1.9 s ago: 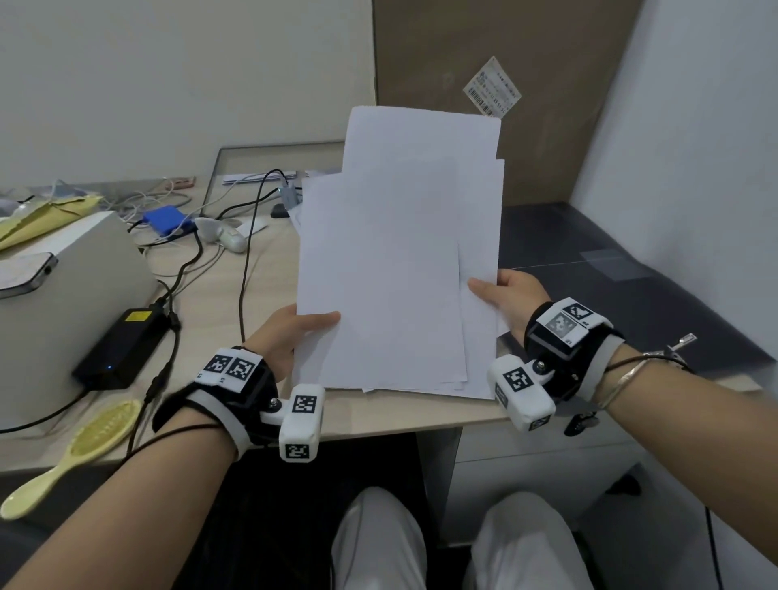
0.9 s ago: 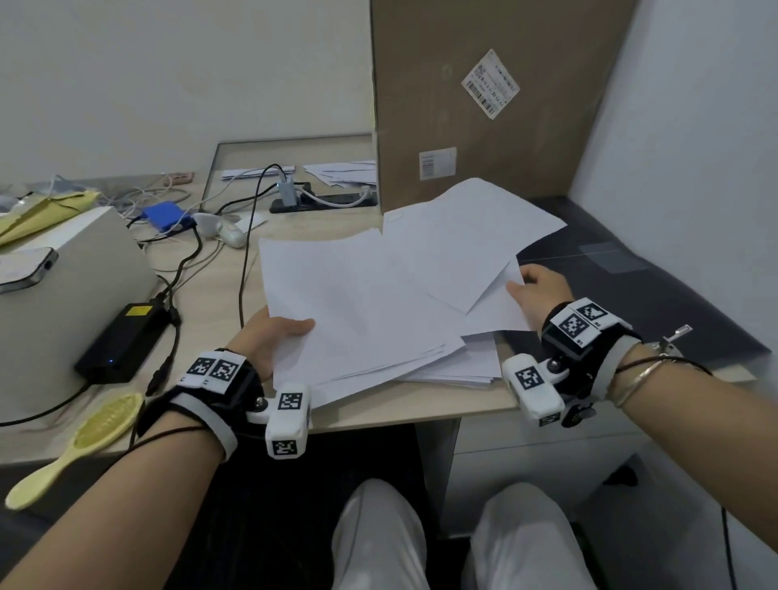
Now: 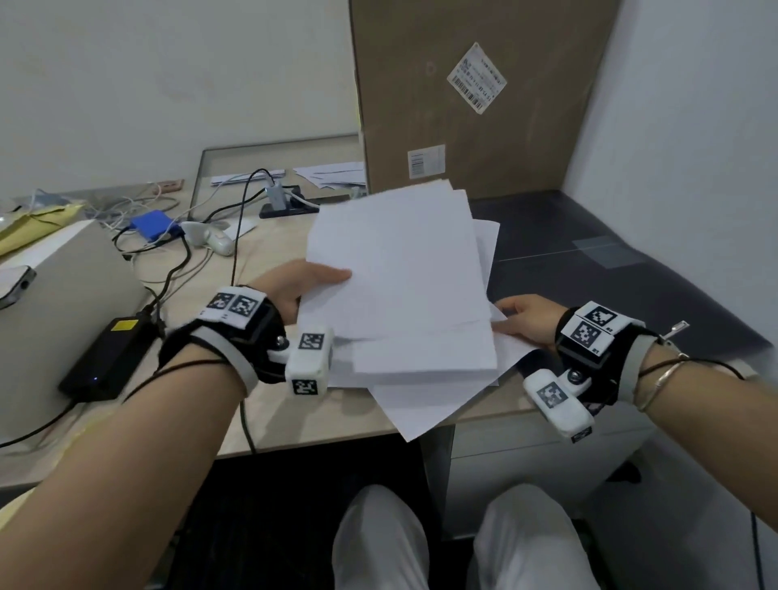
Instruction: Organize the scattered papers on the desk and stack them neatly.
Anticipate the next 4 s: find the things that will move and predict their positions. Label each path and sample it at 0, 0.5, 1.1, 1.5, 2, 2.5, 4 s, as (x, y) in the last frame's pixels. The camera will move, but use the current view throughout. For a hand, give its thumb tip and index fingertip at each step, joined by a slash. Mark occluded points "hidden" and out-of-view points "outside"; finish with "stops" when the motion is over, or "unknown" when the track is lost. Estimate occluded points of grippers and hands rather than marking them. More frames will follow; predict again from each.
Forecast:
stack of white paper sheets: (405, 286) (420, 309) (415, 310) (400, 314) (401, 331) (385, 190) (404, 319)
left hand: (349, 280)/(355, 281) (373, 306)/(360, 300) (366, 300)/(347, 302) (354, 314)/(348, 324) (347, 331)/(347, 318) (330, 215)/(300, 177) (360, 319)/(341, 324)
right hand: (490, 326)/(483, 320) (484, 344)/(466, 305) (486, 342)/(463, 298) (502, 319)/(487, 312) (465, 306)/(461, 331) (432, 223)/(436, 198) (444, 339)/(456, 315)

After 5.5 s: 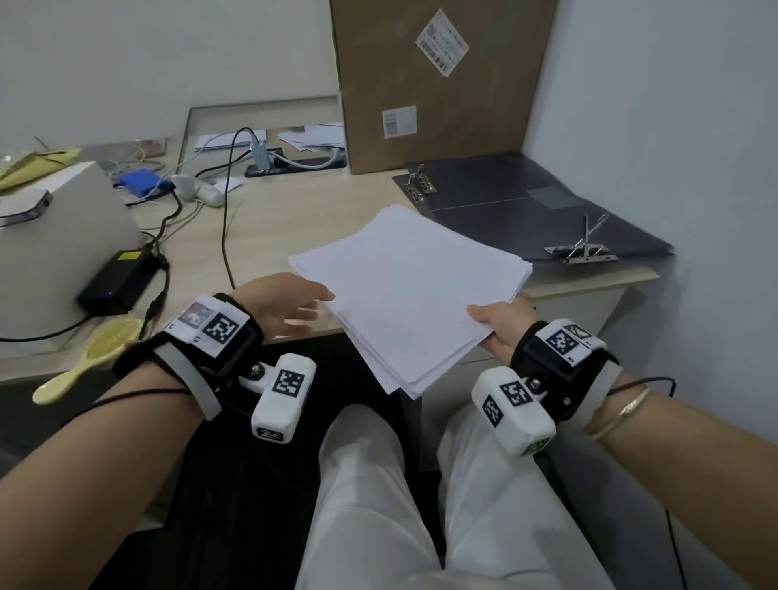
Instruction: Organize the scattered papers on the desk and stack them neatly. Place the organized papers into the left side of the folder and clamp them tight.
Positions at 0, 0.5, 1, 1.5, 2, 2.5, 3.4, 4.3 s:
stack of white paper sheets: (411, 292) (398, 228) (355, 200) (356, 206) (343, 180) (345, 198) (347, 193) (301, 203)
left hand: (333, 298)/(330, 298) (316, 209)/(310, 208) (260, 197)/(257, 173) (289, 194)/(277, 176) (280, 179)/(274, 172) (287, 210)/(280, 211) (250, 223)/(252, 239) (266, 222)/(278, 204)
right hand: (468, 314)/(467, 297) (482, 224)/(477, 202) (423, 201)/(426, 186) (411, 198)/(416, 192) (396, 198)/(404, 190) (403, 228)/(410, 221) (363, 226)/(363, 229) (364, 212)/(361, 209)

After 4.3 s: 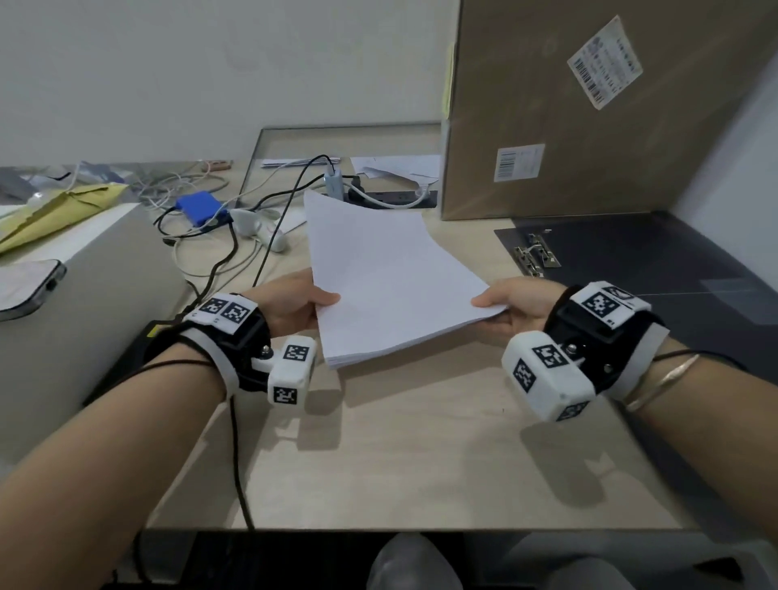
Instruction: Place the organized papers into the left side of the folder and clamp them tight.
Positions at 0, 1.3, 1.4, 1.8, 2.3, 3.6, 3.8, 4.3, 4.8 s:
stack of white paper sheets: (387, 282) (360, 268) (360, 269) (360, 268) (359, 268) (454, 263) (453, 265) (604, 254) outside
left hand: (337, 301)/(355, 279) (302, 280)/(297, 277) (304, 285)/(300, 281) (310, 275)/(298, 274) (305, 278)/(304, 289) (400, 332)/(398, 315) (407, 338)/(399, 323) (531, 331)/(510, 315) (630, 402)/(623, 407)
right hand: (473, 307)/(469, 301) (418, 305)/(429, 308) (412, 304)/(428, 306) (413, 309)/(435, 303) (417, 308)/(435, 307) (542, 332)/(537, 306) (522, 364)/(515, 332) (709, 375)/(686, 345) outside

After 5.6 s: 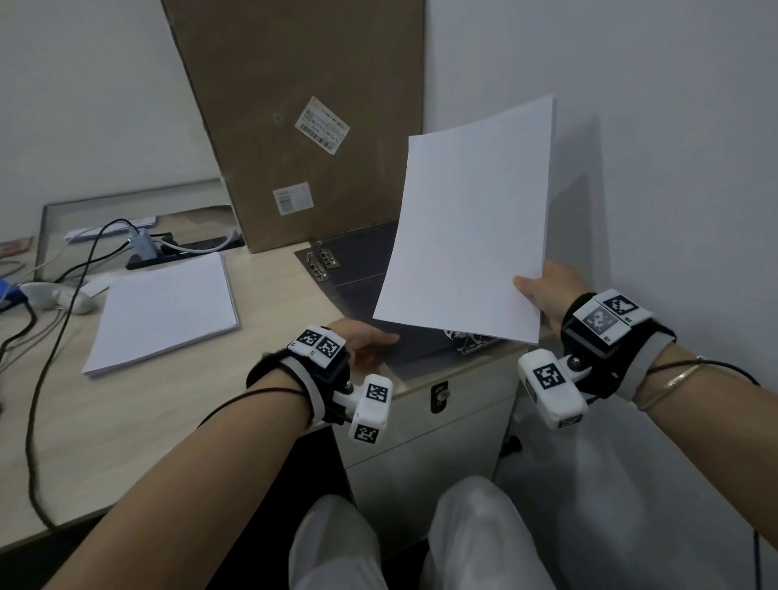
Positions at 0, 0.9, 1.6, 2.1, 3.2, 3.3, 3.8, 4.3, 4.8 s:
stack of white paper sheets: (472, 228) (476, 216) (517, 179) (492, 207) (397, 266) (389, 272) (384, 276) (350, 289) (322, 298)
translucent gray folder with metal clips: (395, 310) (412, 318) (424, 309) (422, 312) (329, 313) (322, 310) (328, 309) (298, 331) (296, 344)
left hand: (397, 347)/(386, 344) (371, 307)/(350, 285) (358, 252)/(351, 222) (371, 291)/(379, 290) (200, 331)/(216, 311) (184, 320)/(205, 317) (219, 343)/(209, 318) (98, 314)/(111, 316) (162, 372)/(173, 338)
right hand: (514, 280)/(512, 272) (514, 273)/(510, 263) (534, 252)/(532, 240) (522, 267)/(521, 255) (443, 315)/(440, 302) (433, 319)/(431, 307) (414, 326)/(416, 313) (387, 333)/(384, 318) (351, 342)/(346, 325)

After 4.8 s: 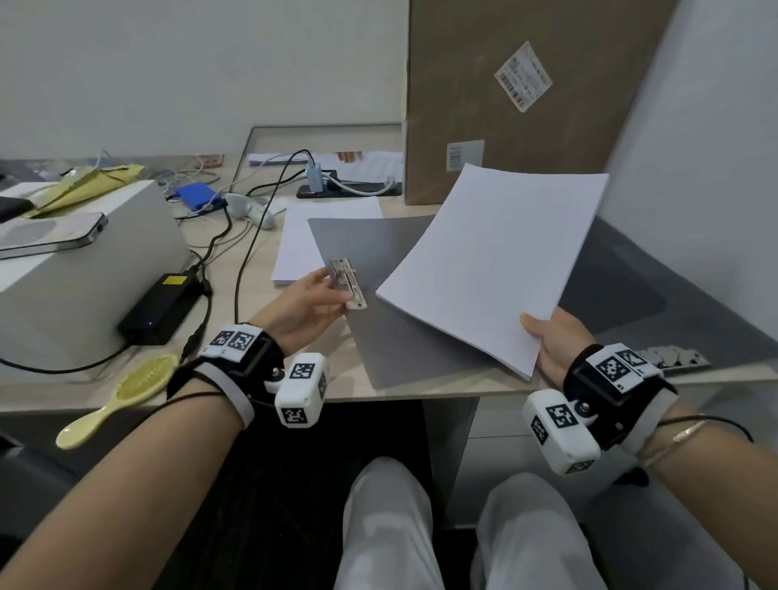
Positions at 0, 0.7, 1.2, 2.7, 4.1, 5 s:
stack of white paper sheets: (498, 265) (469, 263) (409, 302) (354, 304) (337, 310) (332, 320)
translucent gray folder with metal clips: (438, 304) (409, 329) (426, 327) (420, 319) stops
left hand: (361, 300)/(360, 269) (281, 332)/(294, 316) (270, 335)/(283, 314) (250, 262)/(262, 267) (250, 268)/(267, 275) (252, 268)/(267, 278)
right hand: (520, 319)/(513, 300) (515, 316)/(510, 298) (463, 340)/(456, 325) (407, 337)/(406, 324) (390, 335)/(391, 326) (394, 341)/(399, 334)

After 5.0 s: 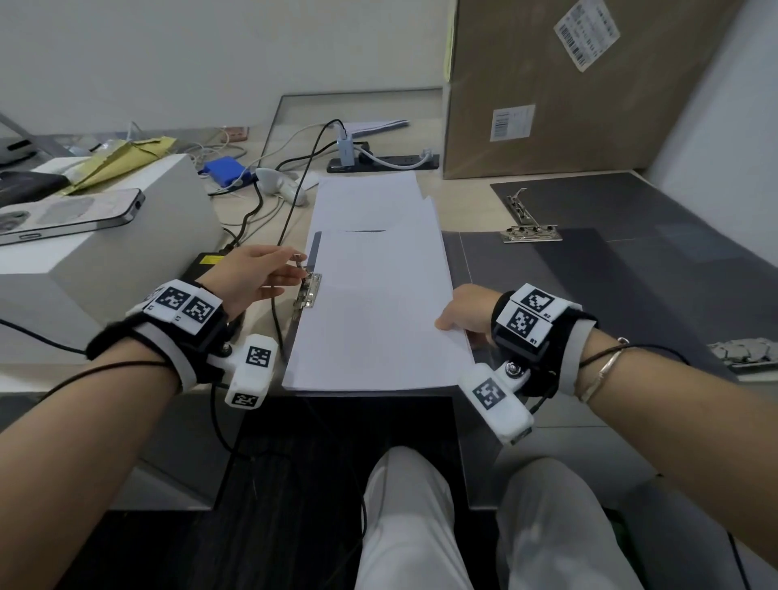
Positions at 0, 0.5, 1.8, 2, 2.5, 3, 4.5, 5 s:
stack of white paper sheets: (368, 204) (368, 204) (368, 204) (368, 204) (368, 204) (368, 204) (374, 174) (373, 159)
left hand: (292, 248)/(307, 259) (291, 262)/(306, 272) (300, 311)/(284, 304) (294, 314)/(283, 307) (298, 306)/(299, 308) (321, 226)/(327, 227) (330, 199)/(312, 207) (323, 184)/(322, 177)
right hand: (443, 328)/(449, 321) (439, 315)/(440, 319) (464, 319)/(461, 329) (456, 320)/(459, 332) (453, 318)/(463, 331) (472, 231)/(469, 233) (416, 212)/(422, 213) (419, 214)/(425, 208)

